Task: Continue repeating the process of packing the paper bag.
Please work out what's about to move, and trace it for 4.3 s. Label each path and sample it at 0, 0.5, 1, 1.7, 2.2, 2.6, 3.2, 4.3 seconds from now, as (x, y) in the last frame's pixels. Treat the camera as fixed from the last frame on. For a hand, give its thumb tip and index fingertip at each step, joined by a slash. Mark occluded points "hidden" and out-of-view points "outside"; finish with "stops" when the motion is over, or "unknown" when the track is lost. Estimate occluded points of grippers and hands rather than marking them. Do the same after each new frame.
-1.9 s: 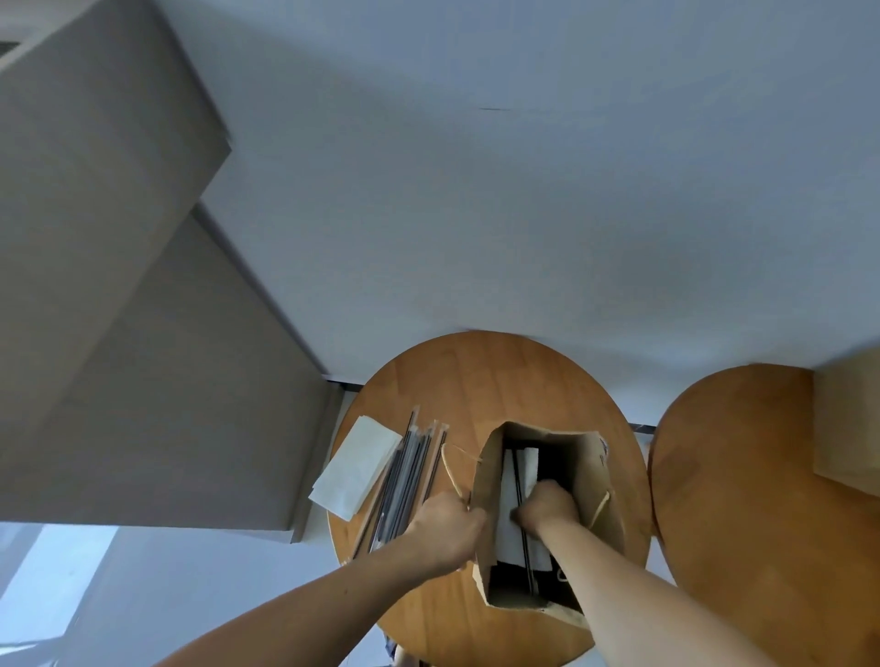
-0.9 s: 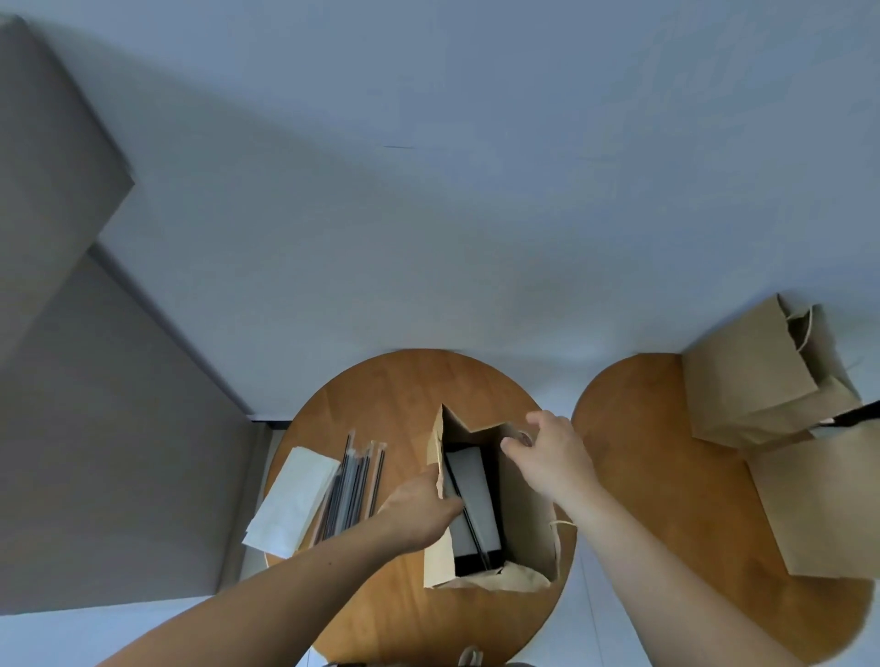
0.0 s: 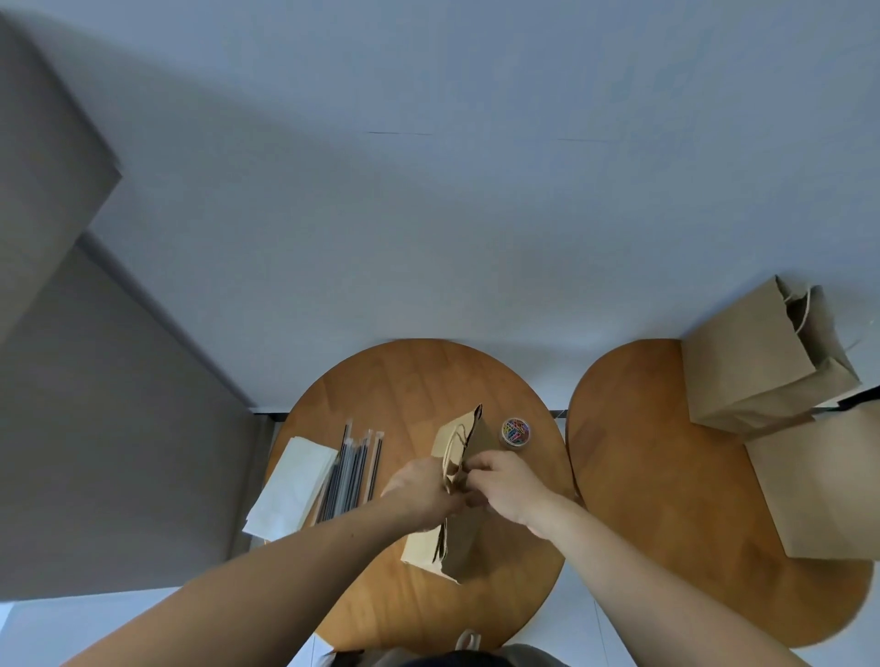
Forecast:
brown paper bag: (451, 498) (452, 520) (466, 509) (471, 485) (473, 483) (474, 486) (473, 492) (469, 514)
red paper clip: hidden hidden hidden hidden hidden hidden (532, 370) (477, 470)
left hand: (468, 496)/(454, 493) (441, 492)/(446, 495) (455, 478)/(436, 492) (455, 447)/(457, 452) (456, 448)/(457, 453) (457, 451)/(457, 455) (459, 456)/(459, 462) (459, 469)/(443, 488)
right hand: (470, 480)/(459, 485) (481, 477)/(486, 471) (482, 474)/(490, 473) (525, 424)/(530, 439) (519, 429)/(518, 433) (519, 425)/(518, 433) (513, 405)/(511, 399) (468, 462)/(464, 458)

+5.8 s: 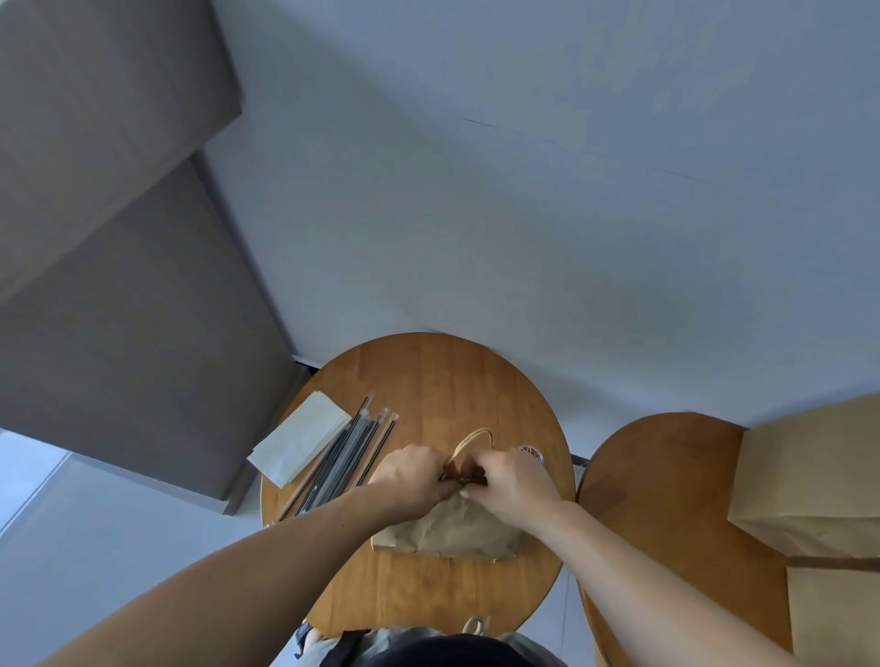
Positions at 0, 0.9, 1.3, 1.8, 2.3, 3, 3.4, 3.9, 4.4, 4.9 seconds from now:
brown paper bag: (448, 520) (452, 521) (449, 482) (428, 357) (316, 172) outside outside outside outside outside
left hand: (455, 480)/(449, 484) (390, 501)/(408, 488) (384, 439)/(386, 452) (325, 276)/(337, 308) outside/(28, 16) unknown
right hand: (461, 483)/(465, 474) (512, 510)/(513, 494) (514, 458)/(517, 467) (509, 330)/(512, 337) outside unknown

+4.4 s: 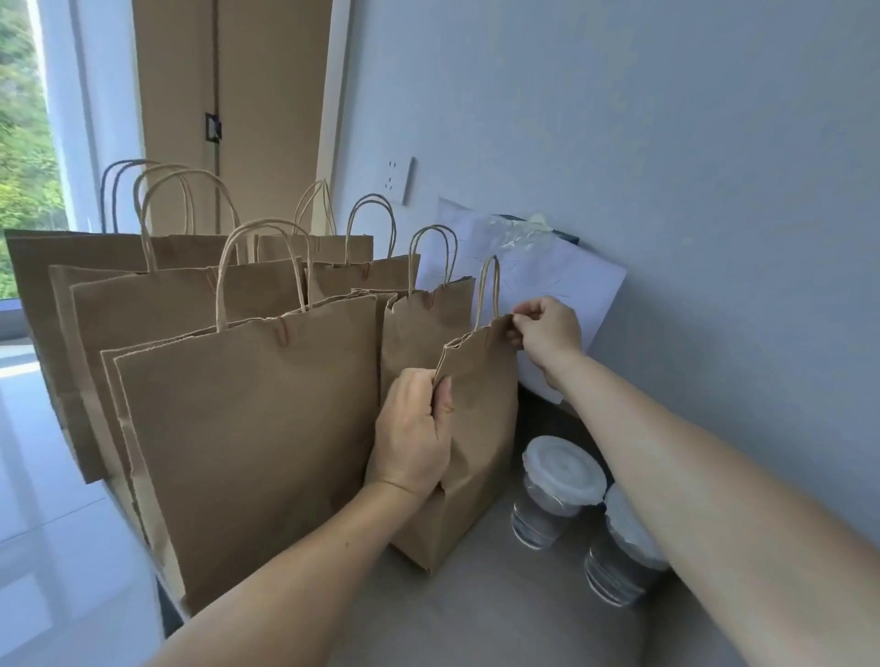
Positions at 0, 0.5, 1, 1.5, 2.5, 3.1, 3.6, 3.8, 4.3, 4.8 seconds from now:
brown paper bag: (467, 440) (477, 435) (448, 401) stops
left hand: (440, 378)/(437, 396) (449, 380)/(444, 384) (580, 448)/(567, 372) outside outside outside outside outside outside outside
right hand: (521, 319)/(515, 314) (529, 329)/(529, 318) (612, 428)/(628, 390) outside outside unknown

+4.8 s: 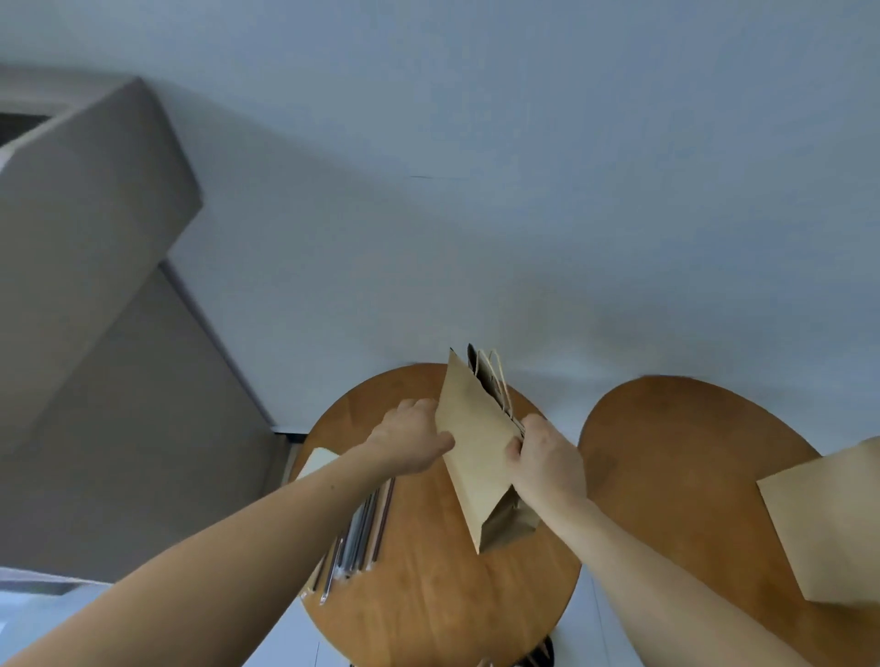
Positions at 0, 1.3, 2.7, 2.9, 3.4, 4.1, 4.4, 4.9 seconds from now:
brown paper bag: (481, 451) (468, 496) (446, 468) stops
clear lidded plastic cup: outside outside outside outside outside outside outside (232, 123)
left hand: (449, 434)/(431, 402) (394, 490)/(399, 505) (337, 333)/(312, 270) (217, 232)/(184, 153) outside outside outside (97, 137)/(69, 44)
right hand: (517, 437)/(524, 444) (522, 494)/(534, 493) (420, 329)/(421, 294) (305, 231)/(316, 192) outside/(13, 72) outside outside (172, 99)/(213, 13)

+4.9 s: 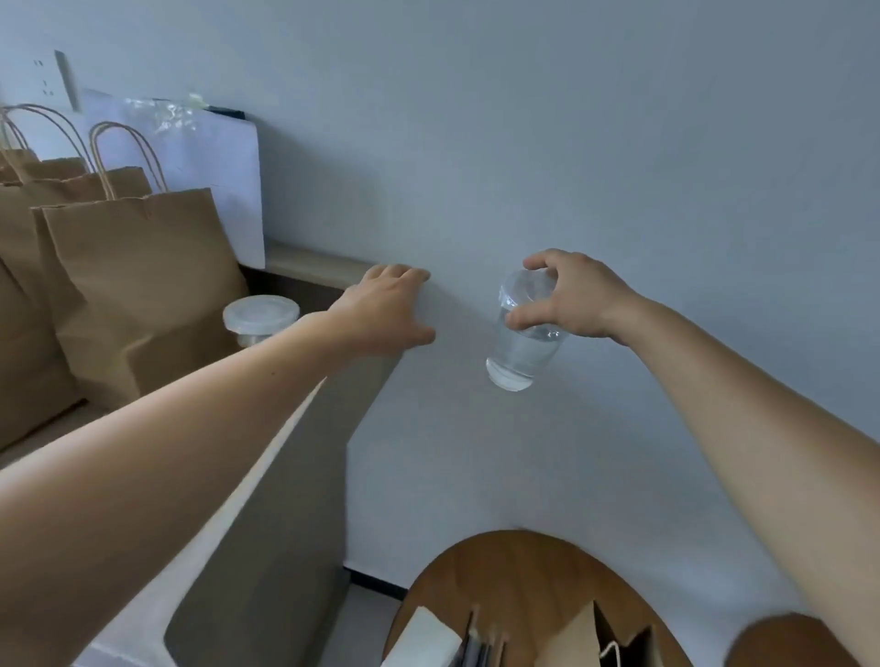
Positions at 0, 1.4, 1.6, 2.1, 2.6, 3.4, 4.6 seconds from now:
brown paper bag: (598, 641) outside outside outside outside outside outside
clear lidded plastic cup: (525, 333) outside outside outside outside hidden hidden
left hand: (427, 327)/(423, 267) outside outside outside outside (479, 600)/(473, 590) (391, 666)/(380, 647)
right hand: (504, 319)/(523, 263) outside outside outside outside (510, 608)/(510, 622) outside

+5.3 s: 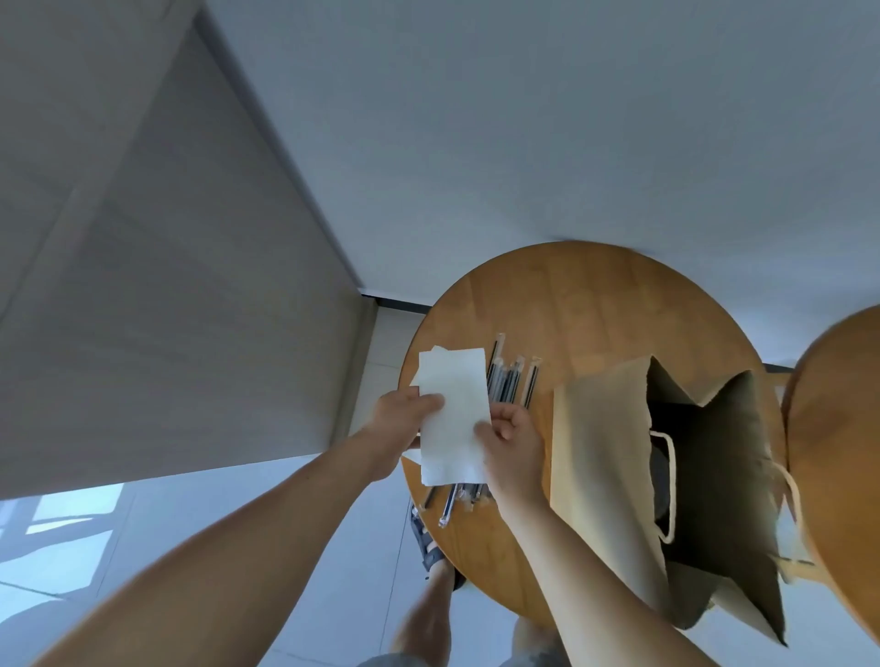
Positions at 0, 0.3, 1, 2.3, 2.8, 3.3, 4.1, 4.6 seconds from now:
brown paper bag: (667, 488) (667, 488) (667, 488) (667, 488) (667, 488) (682, 505) (697, 498) (696, 502)
white paper napkin: (454, 415) (442, 421) (463, 392) outside (737, 398) (763, 443) (634, 485) (675, 512)
wrapped black straw: (531, 385) (523, 418) (504, 365) outside (742, 409) (769, 432) (644, 490) (685, 506)
left hand: (441, 397)/(441, 399) (429, 402)/(432, 408) (449, 368)/(457, 369) outside/(873, 279) (692, 572)/(607, 467) (720, 546)/(642, 509) (622, 533)/(610, 541) (658, 516)/(629, 462)
right hand: (478, 423)/(482, 412) (513, 441)/(520, 444) (490, 427)/(502, 429) (869, 359)/(867, 334) (721, 411)/(716, 403) (746, 463)/(755, 474) (635, 494)/(640, 472) (788, 428)/(790, 382)

